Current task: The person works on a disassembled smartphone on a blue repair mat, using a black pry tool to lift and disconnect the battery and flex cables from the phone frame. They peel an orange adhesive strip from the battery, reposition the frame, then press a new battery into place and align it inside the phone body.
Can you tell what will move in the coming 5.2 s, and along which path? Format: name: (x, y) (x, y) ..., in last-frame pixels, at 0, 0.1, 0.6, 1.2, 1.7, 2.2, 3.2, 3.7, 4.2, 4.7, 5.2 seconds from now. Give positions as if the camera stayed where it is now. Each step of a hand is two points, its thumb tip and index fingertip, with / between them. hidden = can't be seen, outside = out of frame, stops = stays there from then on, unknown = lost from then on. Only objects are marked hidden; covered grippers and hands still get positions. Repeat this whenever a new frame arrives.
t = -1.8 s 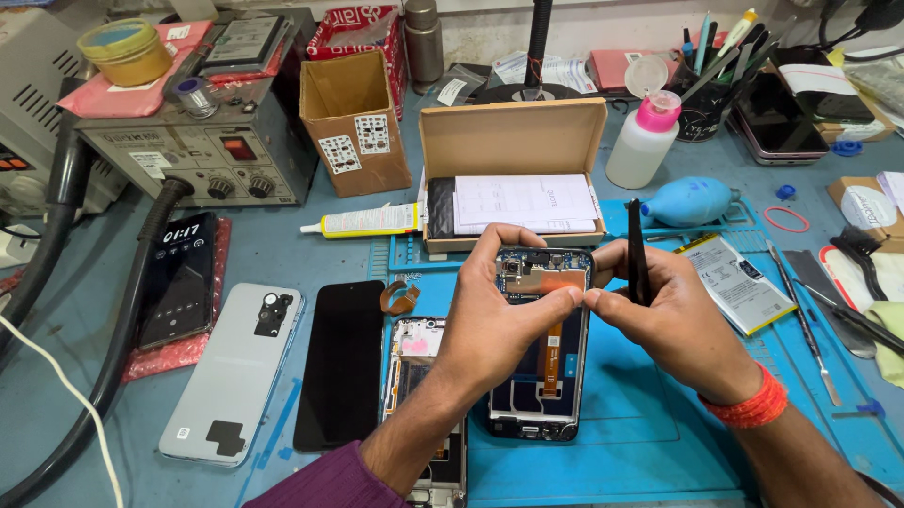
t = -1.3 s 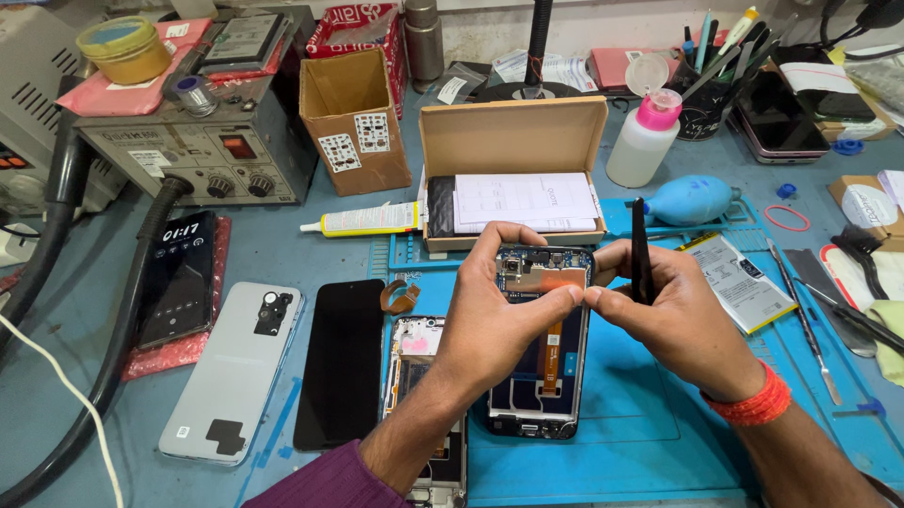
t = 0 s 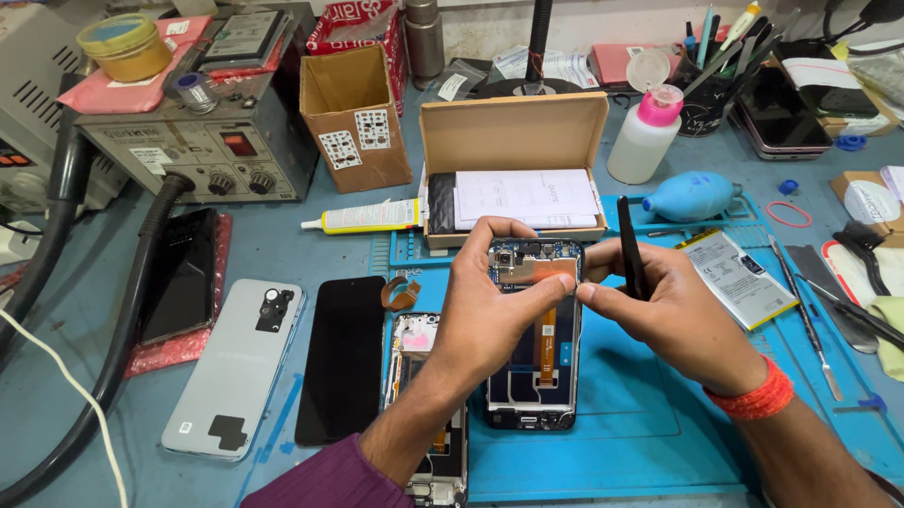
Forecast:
black tweezers: (631, 255) (630, 256) (626, 252) (627, 256) (614, 267) (617, 265) (604, 283) (601, 294) (642, 268) stops
left hand: (566, 282)/(534, 242) (568, 281)/(533, 241) (561, 268)/(524, 231) (563, 276)/(526, 235) (568, 281)/(521, 240) (569, 280)/(524, 238) (554, 274)/(510, 237) (553, 268)/(512, 233) (575, 283)/(533, 238) stops
right hand: (583, 292)/(575, 281) (579, 290)/(573, 279) (591, 276)/(580, 291) (593, 284)/(577, 287) (581, 303)/(566, 294) (585, 291)/(563, 289) (571, 323)/(551, 299) (568, 337)/(549, 311) (601, 287)/(585, 286) (597, 293)/(587, 295) (595, 292)/(589, 299)

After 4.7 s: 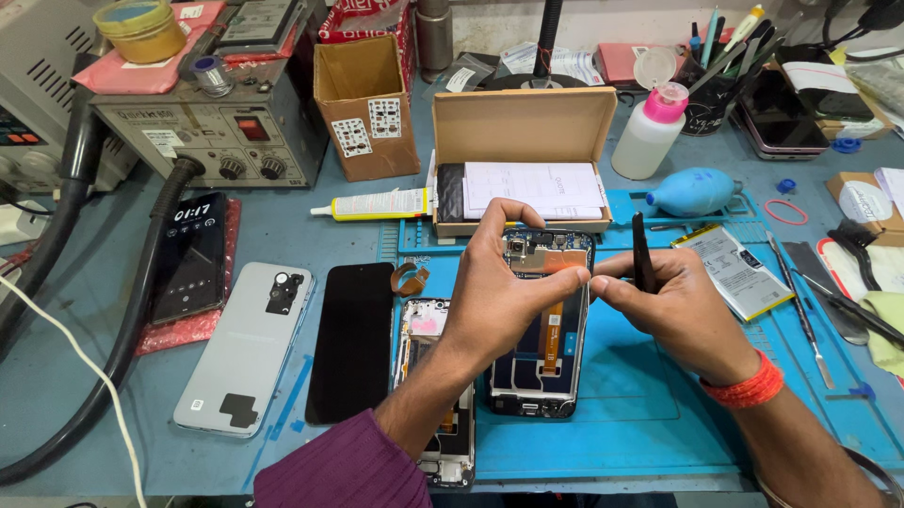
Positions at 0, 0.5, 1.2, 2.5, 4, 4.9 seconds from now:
black tweezers: (643, 262) (639, 259) (624, 261) (630, 277) (622, 318) (613, 338)
right hand: (599, 285)/(588, 287) (597, 283)/(590, 291) (587, 296)/(587, 292) (585, 311)/(576, 285) (576, 355)/(565, 314) (572, 382)/(563, 317)

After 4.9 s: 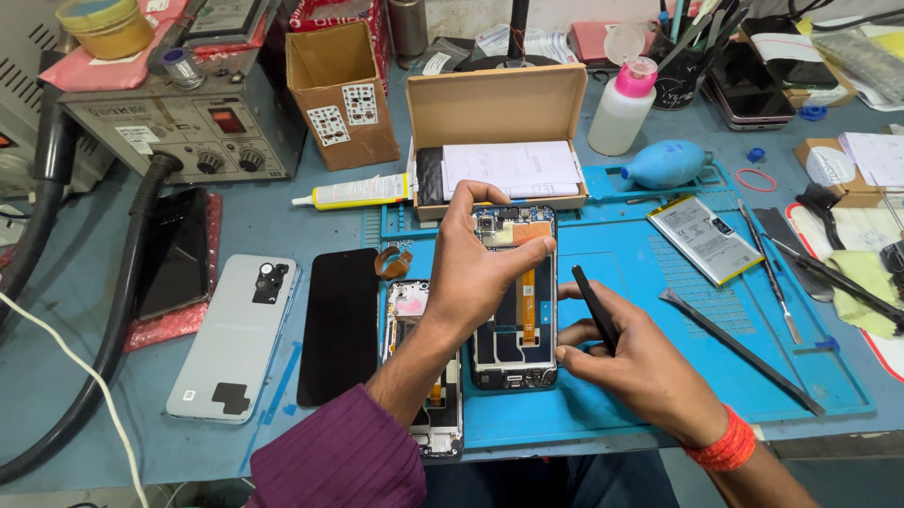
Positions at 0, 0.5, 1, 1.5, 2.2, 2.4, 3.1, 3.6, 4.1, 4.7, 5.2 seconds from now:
dark phone frame with circuit board: (514, 299) (514, 299) (514, 297) (513, 297) (512, 296) (513, 297) (513, 296) (514, 297) (527, 295) (556, 337) (557, 344)
black tweezers: (596, 310) (594, 316) (591, 321) (589, 335) (591, 335) (594, 334) (592, 333) (592, 333) (629, 311) (701, 306) (662, 290)
left hand: (550, 243)/(507, 205) (549, 244)/(507, 206) (550, 242)/(506, 207) (548, 243)/(505, 205) (547, 242)/(505, 206) (548, 241)/(505, 204) (549, 243)/(506, 207) (548, 244)/(506, 209) (532, 232)/(505, 200) (541, 268)/(532, 237) (522, 386)/(564, 259)
right hand: (558, 355)/(548, 294) (559, 357)/(551, 295) (558, 364)/(551, 296) (559, 370)/(552, 301) (559, 369)/(549, 313) (559, 368)/(550, 305) (560, 372)/(547, 308) (560, 371)/(548, 309) (593, 316)/(566, 304) (697, 301)/(658, 313) (655, 290)/(652, 281)

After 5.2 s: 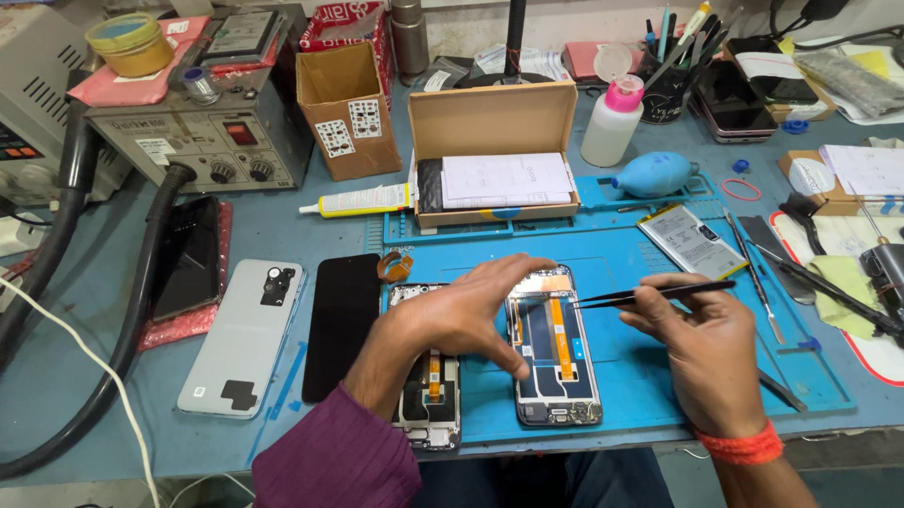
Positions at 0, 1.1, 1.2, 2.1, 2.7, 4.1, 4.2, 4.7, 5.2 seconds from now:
black tweezers: (653, 294) (600, 284) (602, 284) (622, 279) (682, 260) (636, 307) (635, 307) (637, 314) (642, 325)
orange flex cable: (394, 267) (394, 267) (394, 267) (394, 267) (394, 267) (394, 267) (394, 267) (411, 259) (580, 341)
translucent blue film strip: (540, 333) (547, 334) (547, 333) (549, 330) (569, 306) hidden hidden (311, 256) (311, 256)
left hand: (519, 387)/(559, 264) (515, 383)/(533, 252) (517, 382)/(535, 250) (520, 380)/(526, 263) (559, 322)/(570, 275) (330, 251)/(333, 234) (335, 250)/(325, 227) (402, 274)/(397, 265) (552, 359)/(558, 340)
right hand: (646, 293)/(643, 285) (598, 283)/(594, 281) (601, 282)/(597, 279) (618, 279)/(616, 278) (685, 254)/(677, 257) (613, 312)/(625, 287) (614, 313)/(626, 289) (625, 309)/(636, 283) (588, 370)/(600, 340)

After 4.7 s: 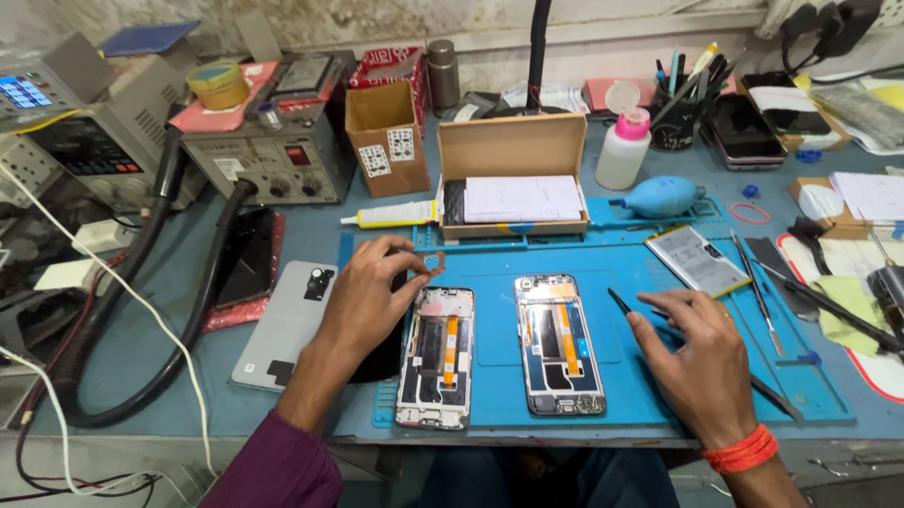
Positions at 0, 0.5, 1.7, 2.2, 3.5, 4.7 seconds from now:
orange flex cable: (432, 264) (579, 338) (551, 324) (563, 341) (568, 340) (569, 338)
left hand: (425, 280)/(421, 272) (557, 359)/(563, 342) (532, 284)/(514, 275) (553, 302)/(567, 293) (567, 337)/(575, 324) (560, 290)/(566, 299)
right hand: (633, 320)/(644, 296) (591, 372)/(602, 344) (582, 390)/(579, 373) (596, 411)/(586, 385) (589, 383)/(589, 346) (610, 402)/(611, 389)

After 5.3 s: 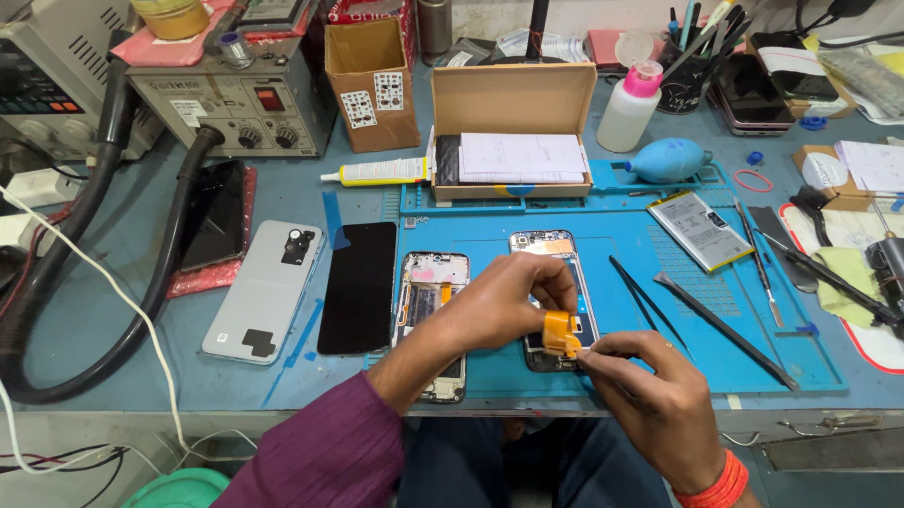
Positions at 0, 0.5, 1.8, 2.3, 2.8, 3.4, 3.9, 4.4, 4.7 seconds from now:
orange flex cable: (559, 330) (558, 323) (557, 325) (556, 326) (558, 324) (564, 325) (564, 326) (550, 339) (567, 349)
left hand: (564, 321)/(567, 307) (556, 313)/(568, 300) (554, 311)/(570, 300) (551, 311)/(571, 300) (555, 310)/(573, 299) (562, 312)/(573, 299) (562, 315)/(574, 302) (557, 340)/(581, 335) (577, 358)/(575, 332)
right hand: (592, 374)/(583, 349) (587, 371)/(576, 350) (585, 382)/(572, 352) (582, 392)/(572, 357) (578, 389)/(572, 359) (583, 392)/(579, 364) (578, 380)/(575, 361) (560, 381)/(596, 347) (527, 361)/(593, 291)

